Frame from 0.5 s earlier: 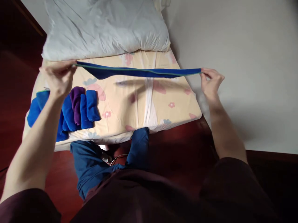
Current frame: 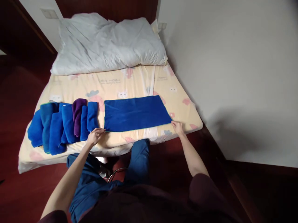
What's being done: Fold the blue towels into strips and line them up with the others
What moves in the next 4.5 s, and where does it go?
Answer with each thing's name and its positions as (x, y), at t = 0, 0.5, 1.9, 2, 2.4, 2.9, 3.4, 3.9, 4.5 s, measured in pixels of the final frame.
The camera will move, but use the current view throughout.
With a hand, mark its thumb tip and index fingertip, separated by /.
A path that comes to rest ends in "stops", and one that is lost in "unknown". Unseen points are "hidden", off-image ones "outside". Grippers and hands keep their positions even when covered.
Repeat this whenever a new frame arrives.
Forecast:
left hand: (103, 132)/(106, 132) (102, 141)/(106, 139) (120, 123)/(116, 118) (117, 124)/(112, 118) (113, 126)/(108, 120) (131, 111)/(129, 106) (131, 109)/(129, 105) (114, 105)/(109, 101) (115, 105)/(109, 101)
right hand: (173, 123)/(170, 122) (173, 130)/(170, 128) (148, 119)/(150, 113) (153, 119)/(155, 113) (163, 119)/(167, 115) (137, 107)/(138, 102) (134, 108)/(133, 104) (153, 101)/(155, 97) (156, 98)/(159, 95)

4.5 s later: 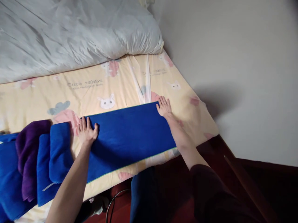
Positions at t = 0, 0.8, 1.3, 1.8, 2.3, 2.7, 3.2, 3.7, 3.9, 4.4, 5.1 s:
blue towel with green trim: (127, 136) (127, 136) (127, 136) (127, 136) (127, 136) (127, 136) (130, 136) (130, 136) (131, 135) (131, 137) (156, 143)
left hand: (96, 124)/(87, 118) (95, 124)/(87, 118) (95, 165)/(88, 154) (95, 207)/(86, 193) (97, 211)/(94, 196) (109, 154)/(113, 150) (130, 110)/(127, 108) (130, 106)/(127, 105) (127, 105)/(127, 103) (125, 105)/(127, 103) (105, 65)/(109, 63)
right hand: (156, 103)/(158, 97) (163, 116)/(164, 109) (169, 136)/(172, 127) (172, 160)/(172, 150) (140, 176)/(138, 164) (141, 165)/(138, 157) (138, 162)/(139, 161) (140, 163)/(139, 164) (141, 164)/(139, 164) (141, 167)/(142, 164) (235, 195)/(212, 162)

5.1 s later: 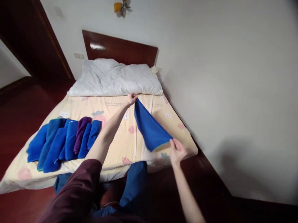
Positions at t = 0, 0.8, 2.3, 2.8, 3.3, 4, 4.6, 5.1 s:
blue towel with green trim: (150, 129) (130, 117) (128, 125) (125, 141) (125, 143) stops
left hand: (136, 97)/(137, 97) (96, 80)/(95, 77) (99, 134)/(101, 131) (102, 153)/(102, 152) (98, 157)/(99, 156) (111, 130)/(110, 129) (111, 125)/(111, 126) (112, 125)/(112, 125)
right hand: (172, 140)/(172, 139) (176, 103)/(180, 101) (150, 138)/(152, 135) (141, 153)/(145, 155) (144, 160)/(146, 161) (143, 135)/(145, 138) (144, 130)/(144, 130) (143, 130)/(144, 130)

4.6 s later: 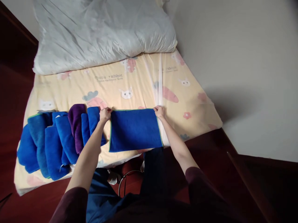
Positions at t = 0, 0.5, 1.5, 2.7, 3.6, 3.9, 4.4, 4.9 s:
blue towel with green trim: (135, 129) (134, 129) (135, 124) stops
left hand: (111, 111)/(111, 110) (112, 110)/(112, 109) (110, 108)/(110, 106) (132, 119)/(129, 111) (123, 127)/(119, 120) (137, 135)/(134, 126) (129, 144)/(126, 135) (117, 151)/(113, 142)
right hand: (154, 108)/(153, 109) (153, 109)/(153, 108) (153, 102)/(152, 101) (137, 116)/(137, 108) (153, 121)/(155, 114) (138, 129)/(138, 121) (143, 135)/(144, 127) (157, 138)/(160, 129)

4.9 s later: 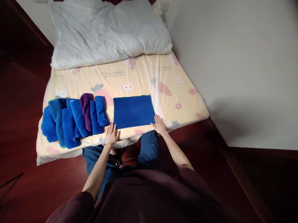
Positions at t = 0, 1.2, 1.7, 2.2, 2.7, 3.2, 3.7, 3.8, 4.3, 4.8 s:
blue towel with green trim: (134, 111) (135, 117) stops
left hand: (119, 131)/(115, 124) (114, 137)/(119, 129) (113, 136)/(118, 131) (115, 133)/(117, 132) (117, 134)/(119, 133) (116, 132)/(116, 133) (116, 131)/(115, 133) (116, 131)/(115, 133) (116, 130)/(115, 133) (117, 133)/(118, 129)
right hand: (152, 123)/(155, 116) (159, 127)/(153, 124) (160, 128)/(155, 125) (157, 127)/(155, 124) (156, 127)/(154, 126) (156, 124)/(157, 123) (156, 124)/(157, 123) (156, 123)/(157, 123) (155, 123)/(157, 123) (155, 125)/(154, 121)

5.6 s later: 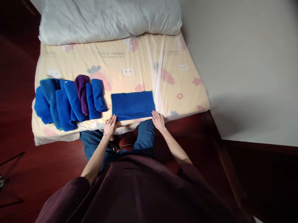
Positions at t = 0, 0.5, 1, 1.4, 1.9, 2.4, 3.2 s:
left hand: (116, 122)/(117, 115) (113, 122)/(117, 116) (111, 122)/(114, 118) (111, 116)/(109, 120) (111, 116)/(109, 119) (111, 116)/(111, 119) (115, 120)/(117, 114)
right hand: (153, 117)/(151, 112) (154, 115)/(149, 112) (155, 115)/(152, 113) (154, 110)/(157, 114) (154, 110)/(156, 114) (154, 109)/(156, 114) (153, 115)/(148, 111)

